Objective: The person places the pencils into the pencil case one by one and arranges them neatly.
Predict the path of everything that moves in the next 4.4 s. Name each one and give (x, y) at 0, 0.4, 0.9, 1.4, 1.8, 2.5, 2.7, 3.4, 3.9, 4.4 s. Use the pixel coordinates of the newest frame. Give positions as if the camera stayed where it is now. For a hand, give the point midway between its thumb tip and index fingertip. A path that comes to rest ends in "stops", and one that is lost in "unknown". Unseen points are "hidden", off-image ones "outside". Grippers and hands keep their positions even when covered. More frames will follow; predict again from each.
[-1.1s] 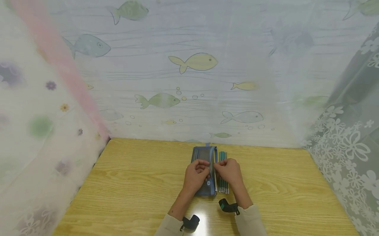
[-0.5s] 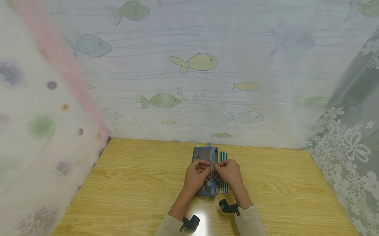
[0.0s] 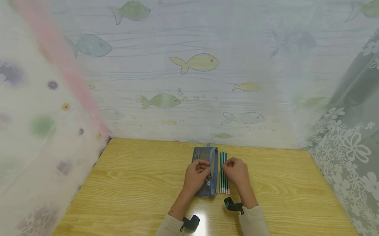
yellow pencil: (228, 173) (228, 173) (229, 174) (231, 174) (229, 175) (225, 174) (223, 173) (217, 172) (216, 171) hidden
right hand: (222, 166) (228, 170) (228, 174) (229, 173) (228, 173) (223, 171) (222, 172) (216, 168) stops

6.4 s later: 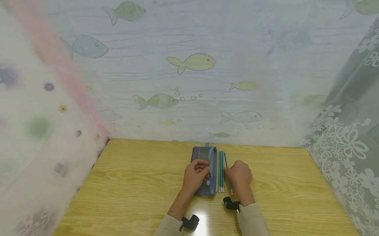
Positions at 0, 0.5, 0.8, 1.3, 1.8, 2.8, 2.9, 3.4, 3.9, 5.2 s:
green striped pencil: (229, 174) (229, 174) (229, 172) (227, 171) (221, 171) (216, 171) (216, 171) (215, 170) (214, 170) hidden
right hand: (227, 172) (228, 172) (227, 172) (225, 170) (219, 169) (215, 168) (215, 167) stops

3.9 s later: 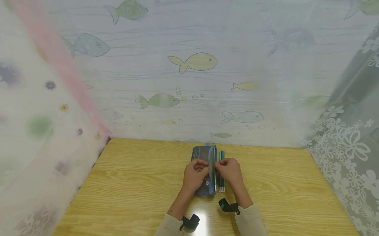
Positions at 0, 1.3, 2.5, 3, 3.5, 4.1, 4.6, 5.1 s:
right hand: (214, 165) (214, 165) (223, 172) (225, 172) (226, 171) (226, 171) (223, 170) (220, 171)

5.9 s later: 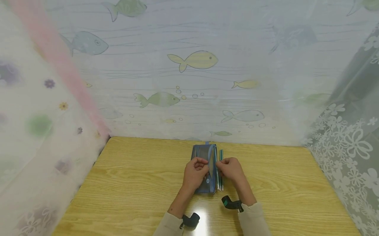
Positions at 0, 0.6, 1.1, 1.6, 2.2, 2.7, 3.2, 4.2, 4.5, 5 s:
right hand: (216, 167) (214, 165) (213, 165) (217, 164) (222, 166) (222, 169) (223, 171) (224, 171) (223, 171) (220, 170)

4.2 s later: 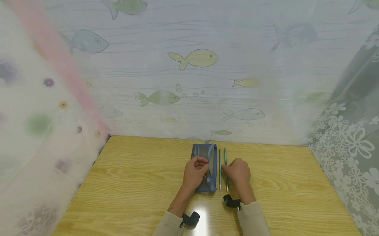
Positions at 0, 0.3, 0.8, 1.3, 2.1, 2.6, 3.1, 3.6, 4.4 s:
green striped pencil: (226, 170) (225, 170) (221, 170) (219, 170) (216, 168) (215, 168) (215, 168) (213, 168) hidden
right hand: (224, 170) (223, 170) (221, 170) (219, 169) (216, 166) (215, 165) (214, 165) (213, 165) (219, 165)

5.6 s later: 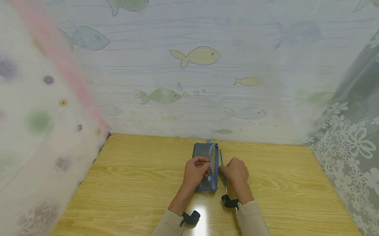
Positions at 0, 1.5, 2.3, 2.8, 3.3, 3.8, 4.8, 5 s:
green striped pencil: (224, 170) (221, 170) (218, 168) (217, 167) (215, 164) (213, 164) hidden hidden
right hand: (222, 170) (221, 169) (217, 167) (217, 165) (215, 161) (214, 162) (216, 160) (217, 159)

